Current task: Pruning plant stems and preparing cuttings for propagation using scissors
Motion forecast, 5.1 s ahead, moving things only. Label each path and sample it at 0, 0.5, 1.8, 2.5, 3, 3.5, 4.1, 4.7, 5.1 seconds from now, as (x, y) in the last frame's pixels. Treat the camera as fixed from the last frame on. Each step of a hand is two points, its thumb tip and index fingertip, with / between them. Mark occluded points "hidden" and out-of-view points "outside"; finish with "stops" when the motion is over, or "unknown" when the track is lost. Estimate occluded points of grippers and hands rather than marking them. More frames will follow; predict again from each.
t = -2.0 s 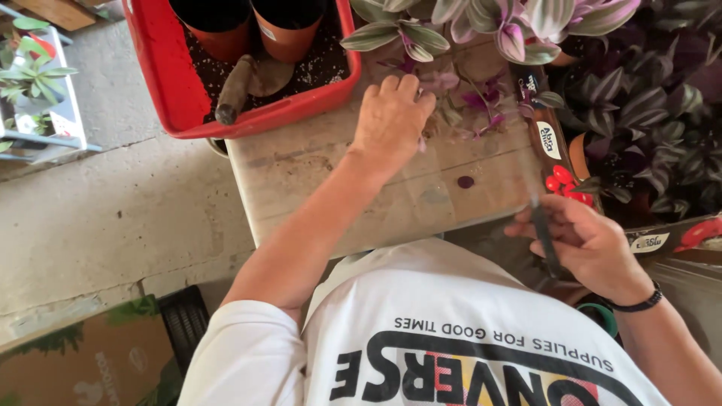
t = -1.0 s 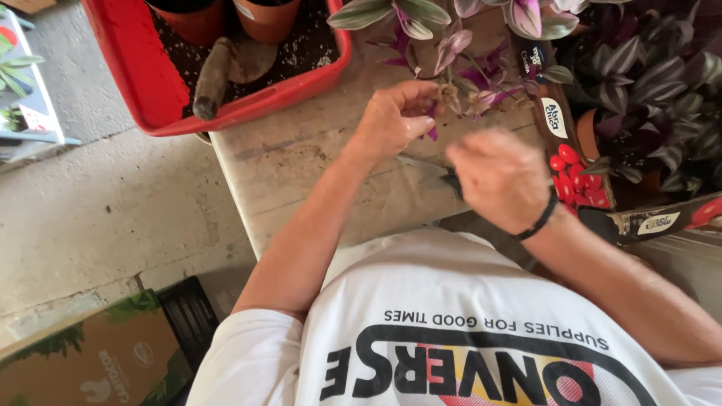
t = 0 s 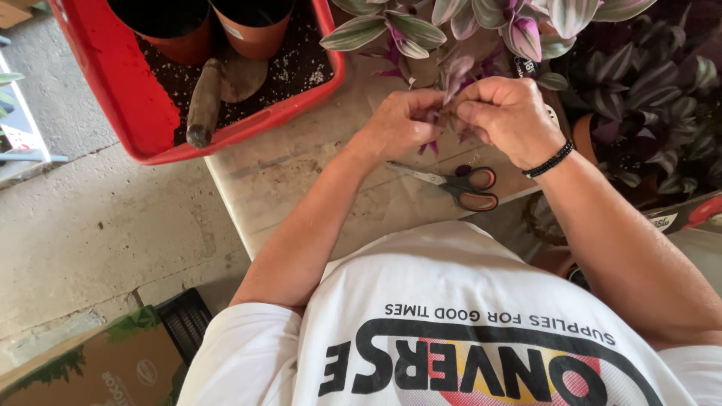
left hand: (434, 134)/(460, 114) (421, 137)/(450, 103) (428, 123)/(441, 122) (425, 121)/(447, 105) (432, 122)/(445, 119) (429, 122)/(443, 116) (427, 122)/(437, 125) (412, 123)/(438, 94) (414, 125)/(438, 89)
right hand: (460, 108)/(454, 110) (463, 107)/(455, 98) (449, 108)/(451, 116) (451, 117)/(447, 123) (434, 109)/(434, 94) (444, 102)/(445, 97) (449, 124)/(448, 121) (450, 165)/(446, 155) (474, 134)/(477, 131)

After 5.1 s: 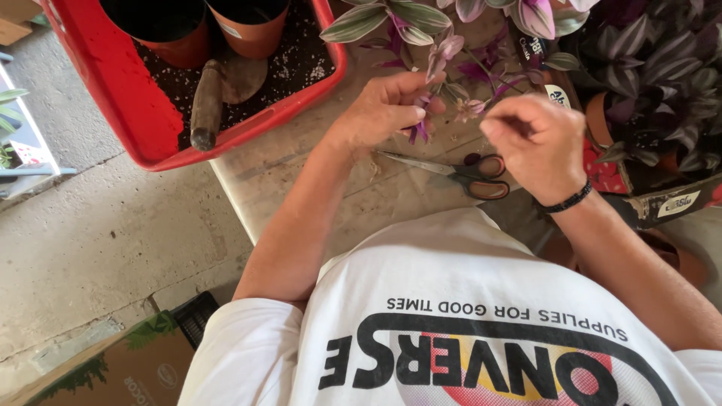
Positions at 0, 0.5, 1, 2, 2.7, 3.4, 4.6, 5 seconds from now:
branched stem cutting with purple leaves: (451, 86) (456, 81) (454, 86) (462, 88) (460, 87) (457, 84) (462, 96) (446, 92)
left hand: (420, 116)/(442, 77) (415, 83)/(442, 74) (449, 113)/(452, 109) (458, 107)/(447, 120) (463, 110)/(459, 117) (454, 108)/(451, 116) (415, 148)/(416, 140) (423, 132)/(426, 106)
right hand: (482, 121)/(485, 119) (481, 97)/(479, 87) (470, 114)/(474, 107) (487, 115)/(488, 123) (484, 128)/(482, 129) (470, 128)/(479, 123) (483, 160)/(486, 153) (484, 176)/(480, 179)

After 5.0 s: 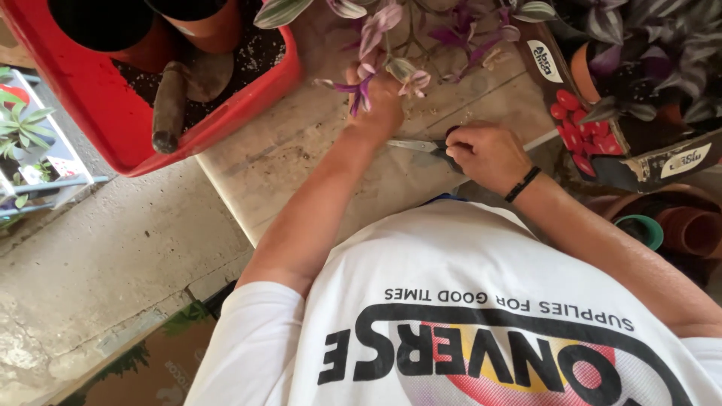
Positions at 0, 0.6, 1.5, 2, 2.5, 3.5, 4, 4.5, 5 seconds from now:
left hand: (398, 109)/(400, 81) (417, 97)/(420, 81) (415, 90)/(421, 79) (416, 91)/(410, 87) (412, 89)/(417, 82) (410, 94)/(404, 89) (408, 92)/(398, 86) (413, 94)/(408, 86) (388, 95)/(384, 81)
right hand: (455, 149)/(451, 152) (438, 116)/(434, 87) (411, 105)/(420, 116) (424, 115)/(425, 100) (428, 111)/(428, 104) (430, 107)/(421, 87) (418, 134)/(418, 130) (406, 105)/(413, 114) (469, 117)/(460, 109)

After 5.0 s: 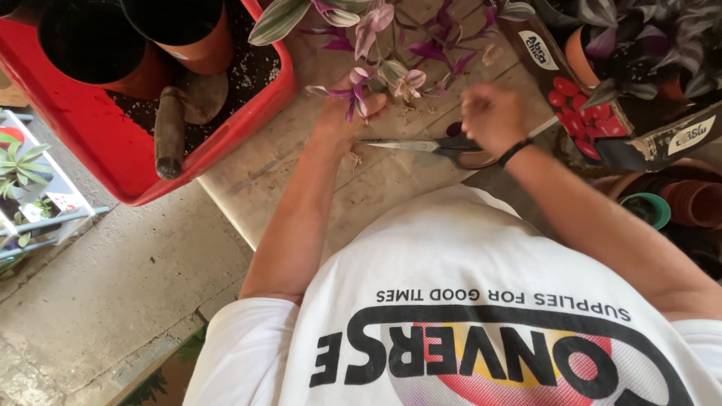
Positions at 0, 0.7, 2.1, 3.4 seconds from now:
left hand: (387, 97)/(382, 83) (417, 112)/(434, 104) (413, 63)/(427, 66) (417, 74)/(414, 75)
right hand: (468, 110)/(459, 103) (481, 70)/(479, 80) (429, 62)/(458, 71) (426, 108)/(424, 111)

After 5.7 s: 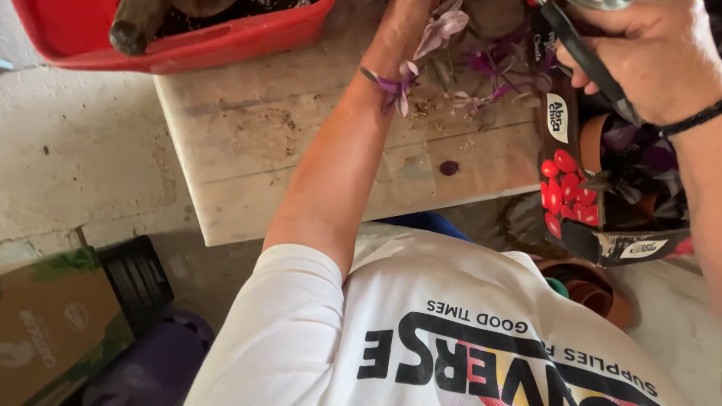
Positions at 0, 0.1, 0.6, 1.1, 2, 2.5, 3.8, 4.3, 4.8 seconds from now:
black and orange scissors: (570, 39) (571, 33) (592, 24) (587, 42) (504, 153) (528, 141) (487, 142) (493, 132) (493, 132)
branched stem cutting with purple leaves: hidden (460, 73) (457, 79) (453, 87) (336, 135) (394, 116) (412, 114) stops
right hand: (564, 47)/(558, 37) (559, 40)/(565, 44) (572, 22)/(569, 28) (578, 28)/(576, 39) (523, 175)/(518, 151) (533, 171)/(537, 143) (506, 134)/(514, 122) outside outside

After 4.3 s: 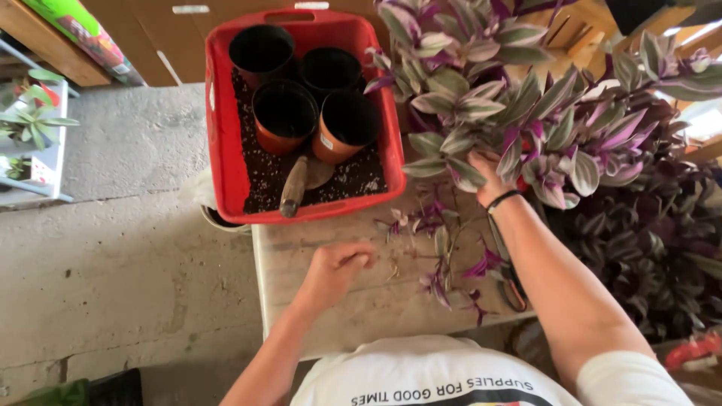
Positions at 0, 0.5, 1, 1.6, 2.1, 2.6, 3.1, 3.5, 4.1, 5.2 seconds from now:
potted pink and green tradescantia: (508, 107) (523, 111) (540, 101) (552, 106) (553, 91) (553, 91) (553, 91) (553, 91) (553, 91) (522, 115)
left hand: (364, 257)/(375, 249) (383, 245)/(392, 238) (400, 227)/(410, 219) (505, 106)/(544, 65) (459, 116)/(487, 110) (454, 137)/(482, 127) (444, 162)/(472, 150) (444, 173)/(469, 163) (432, 151)/(472, 125) (378, 161)/(386, 145)
right hand: (466, 156)/(476, 155) (458, 148)/(450, 151) (487, 140)/(483, 150) (491, 171)/(490, 171) (531, 170)/(529, 159) (521, 131)/(516, 121) (529, 187)/(507, 194) (448, 96)/(449, 96) (511, 223)/(492, 228) (462, 142)/(460, 151)

